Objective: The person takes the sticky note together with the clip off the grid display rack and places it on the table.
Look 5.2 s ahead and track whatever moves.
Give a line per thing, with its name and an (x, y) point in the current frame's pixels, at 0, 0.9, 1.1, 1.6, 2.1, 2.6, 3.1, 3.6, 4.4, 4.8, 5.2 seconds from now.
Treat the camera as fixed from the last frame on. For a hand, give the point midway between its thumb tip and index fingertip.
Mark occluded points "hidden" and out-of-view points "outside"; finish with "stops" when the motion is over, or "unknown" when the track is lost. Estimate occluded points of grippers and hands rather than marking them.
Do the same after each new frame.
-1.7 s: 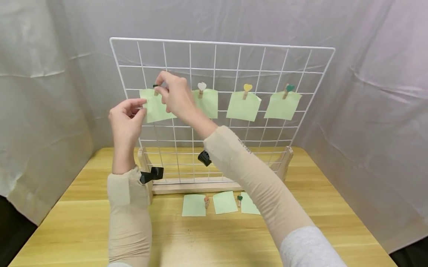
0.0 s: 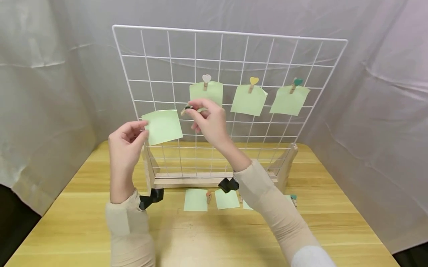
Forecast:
light green sticky note: (163, 127) (163, 162) (164, 167) (165, 181) (166, 191) (167, 199) (167, 200) (166, 201) (166, 202) (170, 205) (170, 205)
dark green heart clip: (186, 110) (194, 142) (194, 148) (191, 164) (186, 182) (183, 193) (180, 198) (179, 200) stops
left hand: (149, 127) (154, 162) (155, 168) (157, 178) (158, 189) (159, 196) (158, 199) (157, 203) (155, 207) (155, 203) (161, 187)
right hand: (188, 108) (195, 138) (196, 145) (193, 161) (189, 178) (185, 190) (182, 193) (181, 196) (181, 199) (184, 196) (187, 188)

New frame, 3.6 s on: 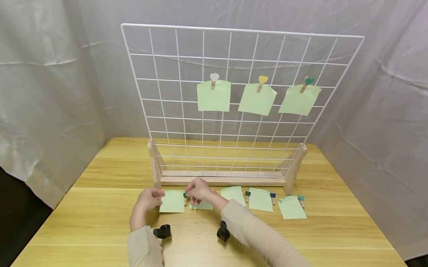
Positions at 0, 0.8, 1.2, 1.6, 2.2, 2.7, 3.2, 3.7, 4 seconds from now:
left hand: (163, 200) (161, 204) (162, 201) (168, 185) (179, 165) (187, 147) (193, 129) (195, 114) (196, 107)
right hand: (187, 194) (187, 197) (190, 195) (193, 186) (201, 172) (209, 157) (214, 139) (215, 120) (217, 108)

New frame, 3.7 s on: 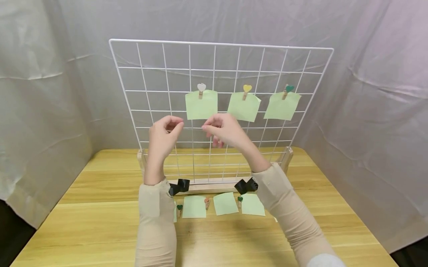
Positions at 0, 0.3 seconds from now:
right hand: (204, 128) (206, 116)

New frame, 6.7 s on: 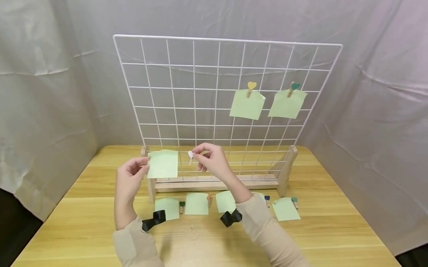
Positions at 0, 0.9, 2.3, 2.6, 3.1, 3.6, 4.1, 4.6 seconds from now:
light green sticky note: (163, 164) (147, 184) (135, 204) (133, 206) (131, 212) stops
white heart clip: (191, 156) (175, 182) (155, 209) (151, 213) stops
left hand: (150, 162) (136, 182) (124, 204) (121, 206) (121, 211) (120, 212) (118, 208) (123, 193)
right hand: (194, 154) (179, 179) (158, 205) (154, 209) (152, 211) (152, 212) (152, 212) (161, 203)

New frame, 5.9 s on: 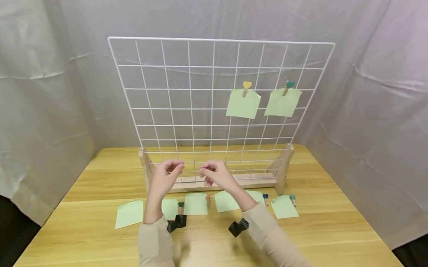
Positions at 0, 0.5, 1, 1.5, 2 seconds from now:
left hand: (185, 165) (203, 153) (214, 138) (219, 126) (226, 117)
right hand: (200, 171) (216, 155) (229, 137) (241, 120) (250, 103)

